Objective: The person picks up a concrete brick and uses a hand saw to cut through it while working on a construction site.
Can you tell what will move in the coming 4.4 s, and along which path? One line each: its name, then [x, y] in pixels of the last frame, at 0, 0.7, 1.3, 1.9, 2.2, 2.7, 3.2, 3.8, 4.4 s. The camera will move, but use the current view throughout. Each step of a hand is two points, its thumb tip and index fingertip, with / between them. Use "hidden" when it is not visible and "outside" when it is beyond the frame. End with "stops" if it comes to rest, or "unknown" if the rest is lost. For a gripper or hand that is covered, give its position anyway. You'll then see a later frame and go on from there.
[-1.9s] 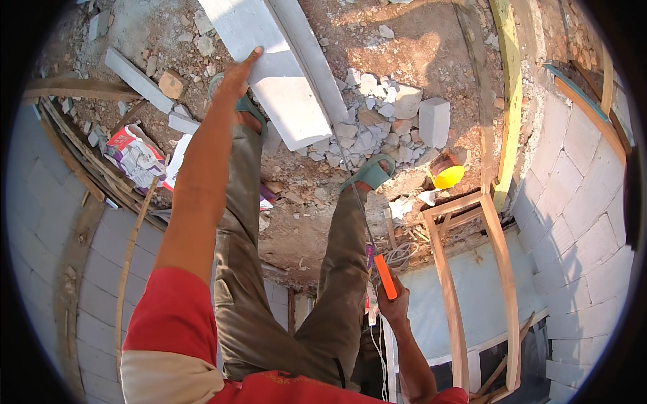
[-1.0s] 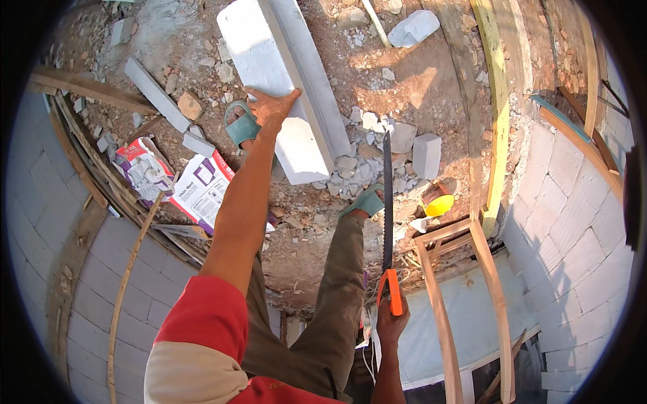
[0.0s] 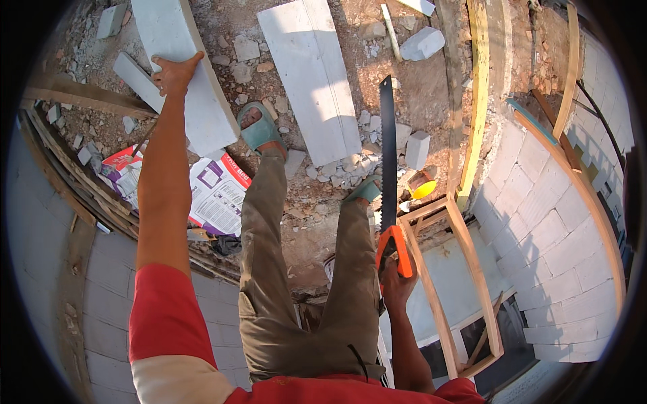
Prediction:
hand saw with orange handle: [389, 187] [347, 139] [269, 119] [239, 165] [220, 187] [196, 220] [179, 188] [320, 108] [427, 40]
wide white concrete brick with scored lines: [313, 81] [313, 81] [313, 81] [307, 89] [325, 97] [384, 78] [379, 33] [388, 2] [396, 2]
left hand: [203, 57]/[152, 64] [201, 65]/[156, 71] [258, 183]/[260, 179] [214, 250]/[218, 264] [200, 274]/[205, 287] [201, 282]/[208, 292] [210, 291]/[202, 285] [303, 288]/[281, 263] [379, 171]/[375, 123]
right hand: [392, 263]/[396, 251] [347, 236]/[366, 213] [295, 208]/[309, 182] [326, 147]/[325, 143] [336, 163]/[340, 155] [406, 127]/[427, 119] [429, 71]/[460, 19] outside outside

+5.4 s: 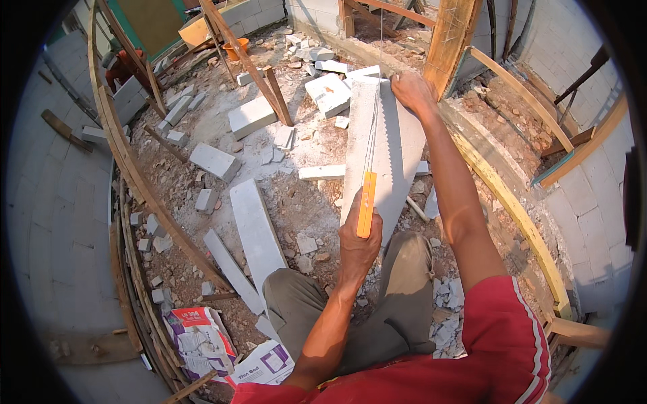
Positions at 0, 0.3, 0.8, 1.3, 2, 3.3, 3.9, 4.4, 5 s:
hand saw with orange handle: [374, 146] [360, 199] [347, 204] [272, 187] [308, 217] stops
narrow white concrete brick: [258, 237] [258, 237] [258, 237] [258, 237] [258, 237] [265, 252] [263, 249] [249, 240] outside
wide white concrete brick with scored lines: [386, 146] [380, 159] [384, 159] [378, 163] [379, 167] [449, 255] [399, 236] [402, 244] [402, 244]
left hand: [371, 220]/[360, 196] [345, 291]/[337, 272] [320, 317]/[306, 295] [286, 246]/[268, 230] [305, 285]/[276, 280] [286, 310]/[285, 307] [284, 305]/[288, 301] [255, 287]/[256, 294] outside
right hand: [397, 81]/[401, 87] [396, 78]/[403, 84] [397, 81]/[403, 88] [397, 75]/[407, 81] [394, 84]/[409, 97] [507, 291]/[497, 297] [435, 289]/[436, 291] [457, 295]/[460, 288] [540, 310]/[531, 307]

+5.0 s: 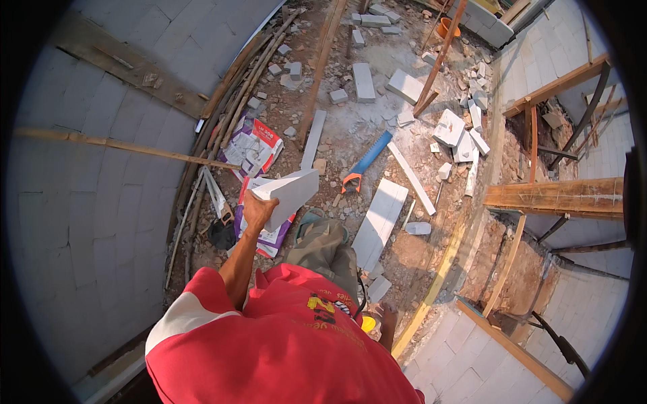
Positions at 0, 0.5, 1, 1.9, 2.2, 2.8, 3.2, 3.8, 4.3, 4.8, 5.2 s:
narrow white concrete brick: [285, 194] [225, 267] [197, 207] [205, 80] [219, 47] outside outside outside outside outside outside
left hand: [276, 201]/[254, 193] [221, 263]/[200, 257] [200, 223]/[182, 226] [196, 101]/[181, 102] [208, 69]/[193, 69] [252, 10]/[241, 8] outside outside outside outside outside
right hand: [385, 301]/[384, 299] [403, 248]/[402, 248] [365, 174]/[366, 175] [341, 154]/[342, 157] [336, 94]/[336, 98] [323, 61]/[322, 65] [325, 18]/[325, 22] outside outside outside outside

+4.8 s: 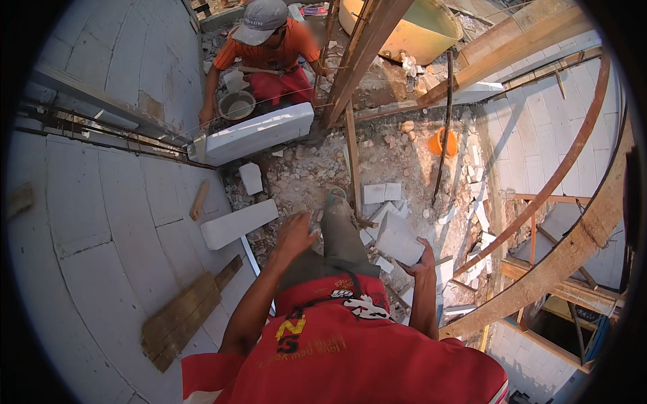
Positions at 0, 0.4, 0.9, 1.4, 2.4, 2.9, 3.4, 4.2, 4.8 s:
narrow white concrete brick: [399, 239] [405, 175] [396, 110] [373, 88] [357, 92] [360, 97] stops
left hand: [316, 234]/[311, 213] [243, 273]/[233, 268] [245, 253]/[244, 253] [258, 253]/[254, 255] [266, 249]/[261, 253] [267, 250]/[264, 253] [260, 266]/[260, 264] [258, 209]/[258, 208] [321, 195]/[318, 194]
right hand: [420, 236]/[407, 234] [420, 186]/[416, 188] [403, 130]/[399, 131] [374, 93]/[372, 95] [350, 115]/[361, 109] [371, 145]/[381, 140] [364, 250]/[373, 249] [340, 305]/[341, 309] [318, 308]/[316, 310]

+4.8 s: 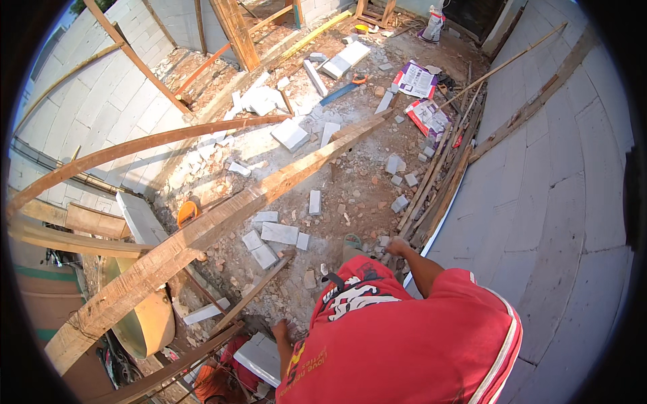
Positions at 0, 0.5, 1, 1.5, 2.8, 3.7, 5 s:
hand saw with orange handle: [343, 91] [343, 91] [343, 91] [343, 91] [343, 91] [343, 91] [359, 77]
left hand: [284, 319]/[287, 319] [306, 260]/[302, 260] [325, 233]/[323, 234] [356, 176]/[354, 180] [404, 84]/[403, 91] [412, 52]/[414, 58] [372, 75]/[375, 78]
right hand: [387, 251]/[390, 249] [421, 221]/[422, 221] [425, 175]/[425, 175] [457, 173]/[455, 176] [463, 81]/[462, 85] [392, 32]/[393, 33] [370, 39]/[367, 40]

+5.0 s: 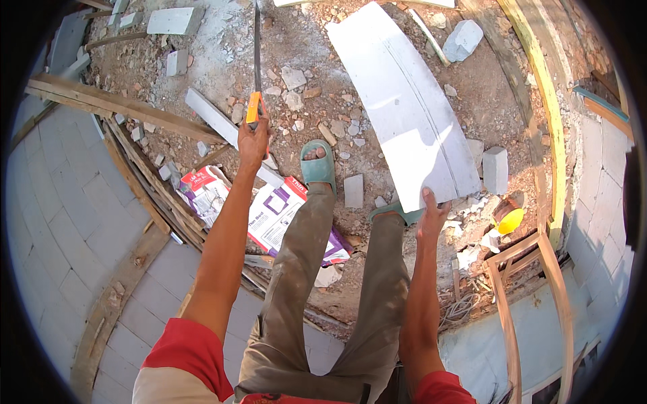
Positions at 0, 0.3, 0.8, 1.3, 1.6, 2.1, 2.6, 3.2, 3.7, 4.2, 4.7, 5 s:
hand saw with orange handle: [257, 73] [217, 115] [206, 200] [290, 319] [324, 335] [340, 295] [368, 187] [351, 201] [351, 200] [358, 221] [353, 214] [353, 224]
wide white concrete brick with scored lines: [406, 106] [434, 89] [400, 83] [378, 70] [376, 58] [388, 52] [389, 23] [373, 16] [373, 16] [377, 16] [372, 16] [374, 21]
left hand: [268, 116]/[265, 119] [241, 180]/[241, 180] [256, 272]/[245, 254] [328, 340]/[305, 316] [345, 338]/[319, 317] [344, 310]/[325, 291] [363, 249]/[347, 231] [358, 247]/[342, 239] [359, 246]/[342, 236] [363, 260]/[347, 249] [355, 258]/[339, 248] [359, 262]/[341, 253]
right hand: [427, 190]/[442, 180] [460, 144]/[486, 145] [420, 129]/[457, 54] [435, 108]/[431, 15] [410, 24]/outside [423, 6]/outside outside outside outside outside outside outside

